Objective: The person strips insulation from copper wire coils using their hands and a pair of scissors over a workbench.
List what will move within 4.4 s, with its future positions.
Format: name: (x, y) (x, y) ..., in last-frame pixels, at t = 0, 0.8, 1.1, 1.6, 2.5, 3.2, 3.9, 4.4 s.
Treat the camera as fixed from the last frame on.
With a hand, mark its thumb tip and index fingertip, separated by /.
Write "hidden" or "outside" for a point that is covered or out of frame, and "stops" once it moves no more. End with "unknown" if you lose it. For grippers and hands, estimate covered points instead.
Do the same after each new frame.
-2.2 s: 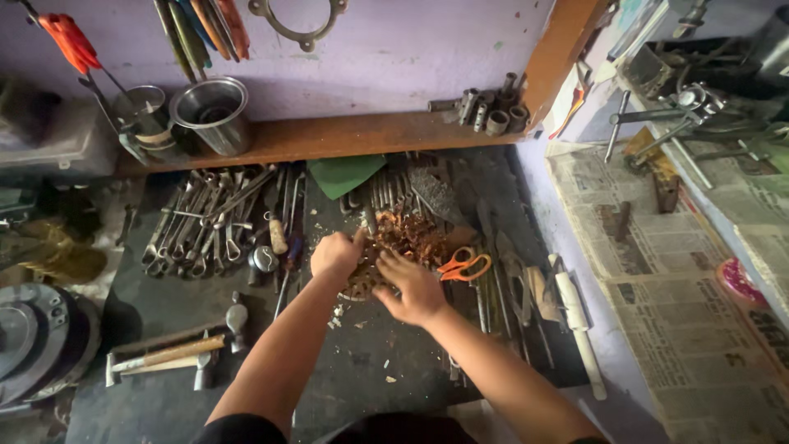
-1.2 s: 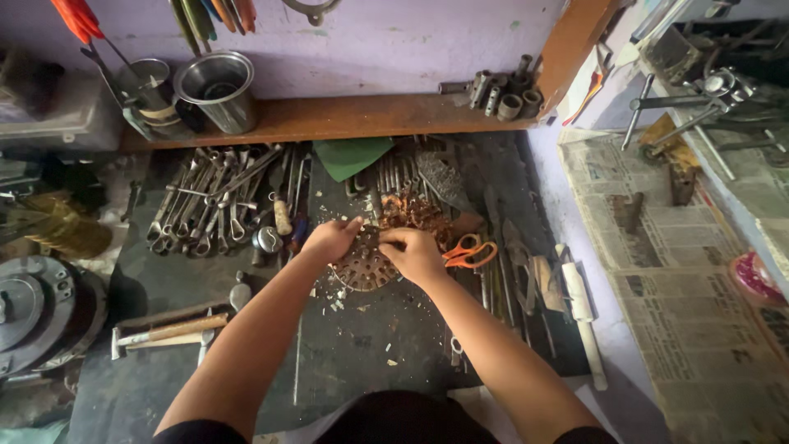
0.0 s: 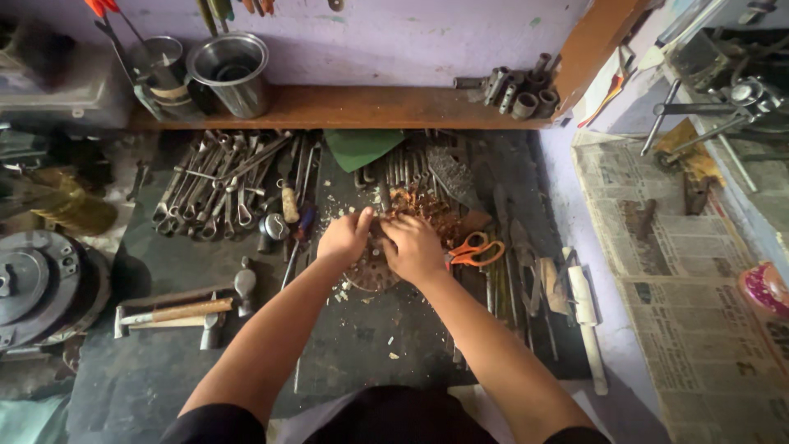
small brown piece of sandpaper: (378, 228) (404, 243) (402, 236) (386, 225) hidden (388, 227) (392, 215) (391, 220)
left hand: (371, 209)/(365, 225) (386, 213)/(373, 224) (390, 216)/(377, 226) (380, 213)/(365, 225) stops
right hand: (383, 239)/(382, 220) (396, 272)/(401, 256) (394, 239)/(399, 232) (388, 225)/(393, 210) (392, 215)/(396, 226) (388, 218)/(389, 219) (392, 225)/(406, 201) (389, 228)/(394, 210)

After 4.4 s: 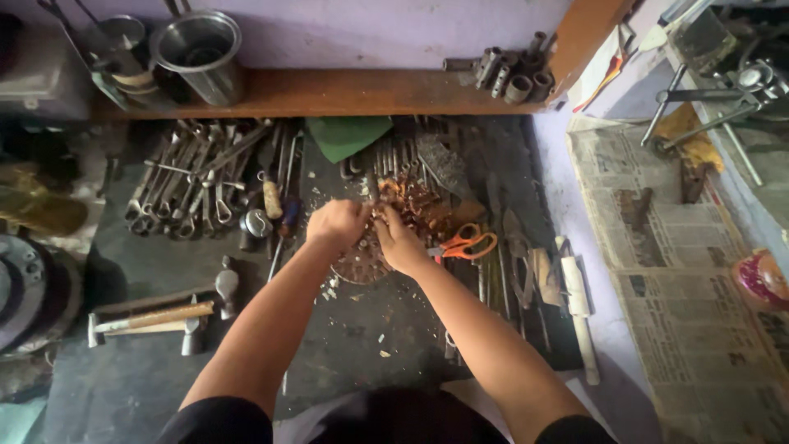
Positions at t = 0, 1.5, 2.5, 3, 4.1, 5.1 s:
small brown piece of sandpaper: (381, 216) (392, 227) (386, 240) (403, 247) (416, 232) (395, 236)
right hand: (378, 224)/(384, 205) (387, 226)/(395, 219) (380, 245)/(388, 233) (390, 250)/(400, 242) (426, 228)/(423, 228) (390, 239)/(392, 227)

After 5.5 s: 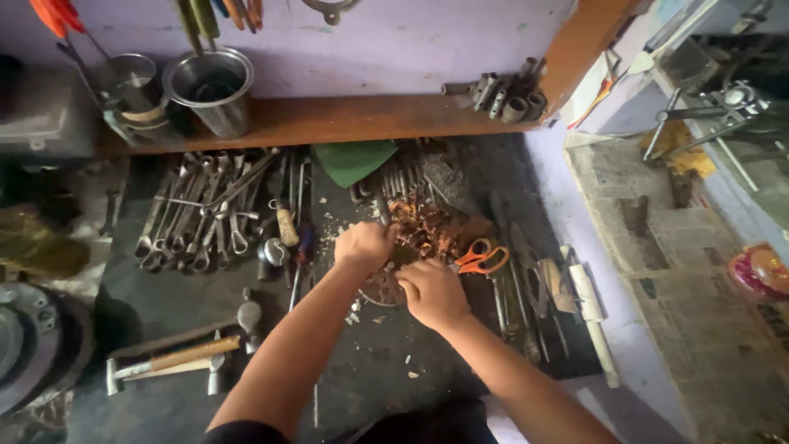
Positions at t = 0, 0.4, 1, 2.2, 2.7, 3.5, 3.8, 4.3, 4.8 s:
left hand: (398, 226)/(383, 239) (401, 223)/(386, 243) (399, 223)/(385, 241) (384, 220)/(370, 241) (376, 224)/(363, 246) (379, 225)/(365, 243) (383, 228)/(368, 246) (384, 226)/(366, 247) (379, 227)/(361, 247)
right hand: (403, 281)/(401, 277) (408, 247)/(406, 242) (411, 264)/(410, 262) (412, 266)/(406, 265) (410, 253)/(408, 253) (408, 275)/(404, 270) (408, 277)/(405, 276) (413, 268)/(409, 264) (421, 261)/(413, 260)

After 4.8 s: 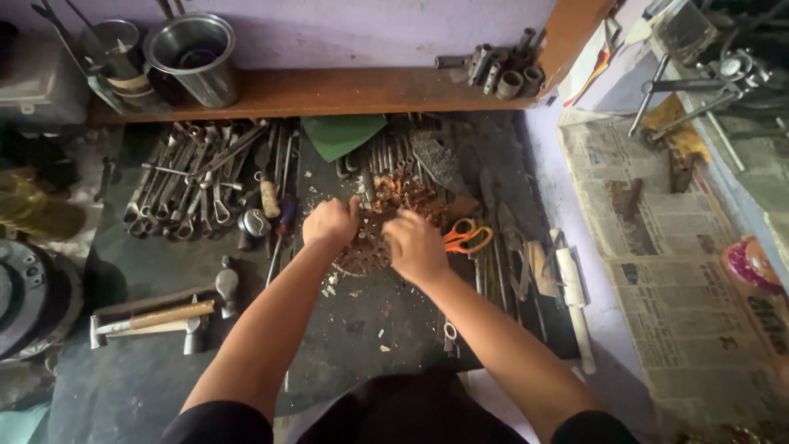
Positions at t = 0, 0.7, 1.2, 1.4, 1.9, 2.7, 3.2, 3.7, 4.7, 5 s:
round slotted metal stator with shaft: (362, 249) (361, 247) (364, 276) (366, 298) (363, 234) (364, 246) (357, 251) (377, 242) (361, 242) (361, 236)
small brown piece of sandpaper: (387, 229) (406, 233) (443, 243) (453, 237) (438, 240) (386, 243) (370, 242) (385, 245) hidden hidden
left hand: (356, 198)/(340, 217) (353, 198)/(343, 216) (375, 234)/(362, 239) (390, 295)/(385, 275) (346, 233)/(359, 236) (359, 239)/(371, 235) (361, 212)/(355, 212) (375, 210)/(374, 205) (370, 199)/(351, 206) (376, 188)/(363, 206)
right hand: (394, 233)/(388, 232) (413, 241)/(413, 234) (449, 246)/(446, 240) (463, 244)/(463, 238) (451, 250)/(447, 245) (386, 249)/(384, 238) (367, 251)/(367, 243) (372, 251)/(376, 237) (374, 243)/(373, 232) (371, 243)/(372, 242)

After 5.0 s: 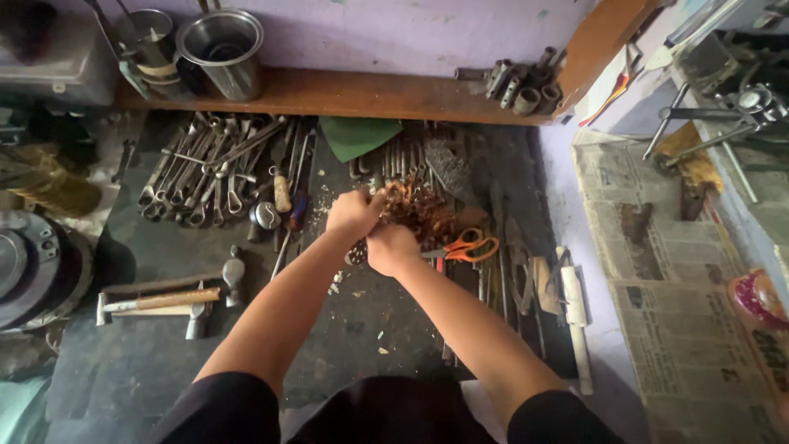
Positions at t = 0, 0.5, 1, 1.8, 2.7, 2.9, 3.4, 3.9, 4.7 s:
round slotted metal stator with shaft: (366, 238) (382, 224) (370, 237) (373, 238) (378, 233) (377, 236) (367, 237) (374, 236) (374, 237)
left hand: (385, 192)/(370, 209) (397, 211)/(383, 207) (375, 206)/(376, 202) (380, 208)/(380, 203) (383, 209)/(383, 203) (382, 213)/(385, 202) (372, 207)/(374, 204) (380, 212)/(383, 207) (377, 213)/(384, 199)
right hand: (375, 246)/(376, 245) (374, 257)/(370, 237) (380, 239)/(382, 239) (359, 253)/(376, 228) (375, 238)/(377, 238) (376, 241)/(379, 251) (377, 247)/(382, 249) (373, 237)/(375, 251) (373, 232)/(373, 251)

